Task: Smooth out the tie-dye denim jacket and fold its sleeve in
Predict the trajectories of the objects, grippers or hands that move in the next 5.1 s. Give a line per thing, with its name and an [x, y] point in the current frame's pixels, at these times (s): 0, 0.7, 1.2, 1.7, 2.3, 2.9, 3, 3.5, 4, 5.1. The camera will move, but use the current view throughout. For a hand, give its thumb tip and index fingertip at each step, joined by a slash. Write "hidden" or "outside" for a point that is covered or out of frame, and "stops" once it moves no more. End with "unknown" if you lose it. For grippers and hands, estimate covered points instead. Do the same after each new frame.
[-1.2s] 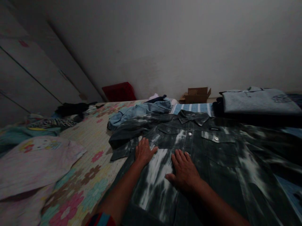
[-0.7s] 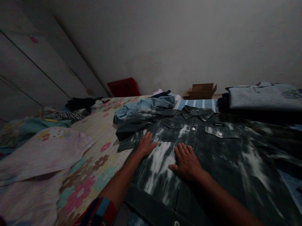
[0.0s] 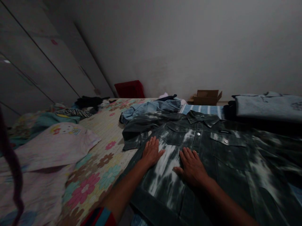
left hand: [163, 150]/[158, 140] [163, 142]/[156, 135] [159, 150]/[154, 141] [152, 158]/[146, 148] [179, 175]/[179, 162] [183, 176]/[180, 162] [183, 175]/[179, 161] [182, 178]/[177, 161] [178, 183]/[170, 163] [167, 194]/[164, 172]

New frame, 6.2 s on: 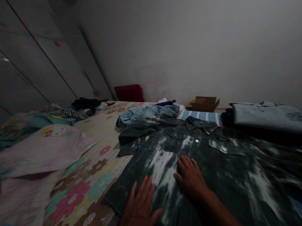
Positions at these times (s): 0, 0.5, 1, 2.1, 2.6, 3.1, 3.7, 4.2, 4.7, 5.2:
left hand: [157, 209]/[156, 186] [148, 196]/[144, 175] [140, 190]/[132, 173] [170, 187]/[171, 171] [171, 182]/[168, 167] [172, 181]/[170, 167] [169, 179]/[166, 165] [174, 166]/[172, 155] [173, 167]/[169, 155] [172, 168]/[166, 156]
right hand: [175, 173]/[178, 160] [175, 174]/[177, 160] [175, 174]/[177, 161] [174, 172]/[176, 160] [173, 172]/[175, 160] [175, 171]/[176, 160] [175, 169]/[175, 158] [178, 164]/[176, 157] stops

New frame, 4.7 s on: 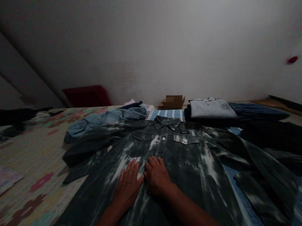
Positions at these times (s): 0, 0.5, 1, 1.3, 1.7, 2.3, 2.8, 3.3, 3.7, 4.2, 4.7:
left hand: [142, 176]/[138, 164] [141, 178]/[135, 166] [142, 179]/[136, 166] [141, 181]/[135, 168] [139, 188]/[133, 172] [140, 187]/[134, 171] [159, 198]/[157, 177] [171, 221]/[167, 188] [169, 220]/[167, 189] [168, 219]/[167, 189] [170, 222]/[168, 190]
right hand: [145, 173]/[144, 165] [144, 172]/[145, 165] [145, 173]/[145, 165] [145, 173]/[145, 166] [145, 174]/[146, 166] [144, 174]/[146, 166] [173, 172]/[173, 165] [188, 185]/[189, 168] [186, 186]/[189, 168] [188, 186]/[190, 168] [191, 186]/[193, 168]

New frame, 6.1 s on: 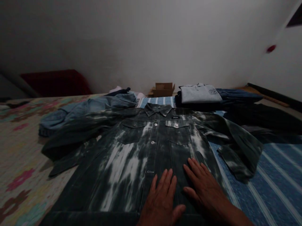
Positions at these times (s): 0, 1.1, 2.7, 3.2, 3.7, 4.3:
dark tie-dye denim jacket: [152, 149] [152, 149] [150, 145] [150, 144] [150, 143] [153, 140]
left hand: [180, 208]/[178, 179] [169, 203]/[172, 178] [221, 141]/[221, 129] [223, 134]/[220, 131] [219, 134]/[217, 130] [215, 135]/[216, 135]
right hand: [184, 188]/[183, 167] [215, 182]/[212, 168] unknown

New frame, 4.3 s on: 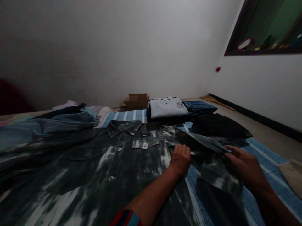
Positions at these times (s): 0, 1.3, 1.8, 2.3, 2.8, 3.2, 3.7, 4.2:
dark tie-dye denim jacket: [113, 180] [116, 177] [115, 178] [115, 178] [114, 178] [115, 176] [115, 172] [118, 170]
left hand: [188, 154]/[188, 153] [181, 159]/[184, 157] [174, 158]/[179, 149] [170, 154]/[174, 144] [165, 159]/[171, 154] [165, 159]/[172, 155] [167, 161]/[176, 153] [193, 155]/[194, 150]
right hand: [222, 156]/[220, 151] [238, 154]/[239, 158] [238, 161]/[242, 170] [241, 158]/[242, 166] [234, 166]/[241, 173] [238, 168]/[242, 170] [190, 185]/[190, 166] [196, 190]/[193, 172]

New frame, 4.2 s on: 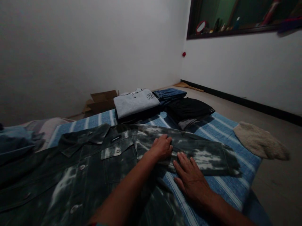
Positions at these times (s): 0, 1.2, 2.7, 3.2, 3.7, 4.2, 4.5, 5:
dark tie-dye denim jacket: [85, 198] [85, 198] [79, 210] [83, 205] [88, 192] [93, 181] [101, 167] [114, 158]
left hand: [170, 146]/[171, 141] [161, 151]/[162, 140] [186, 146]/[189, 142] [171, 158]/[166, 147] [168, 161]/[167, 147] [174, 161]/[165, 147] [175, 158]/[169, 145] [200, 147]/[197, 138]
right hand: [178, 178]/[173, 163] [173, 174]/[168, 160] [177, 181]/[169, 170] [179, 173]/[172, 164] [163, 164]/[162, 148] [174, 156]/[177, 142] [187, 145]/[186, 139] [215, 142]/[215, 142]

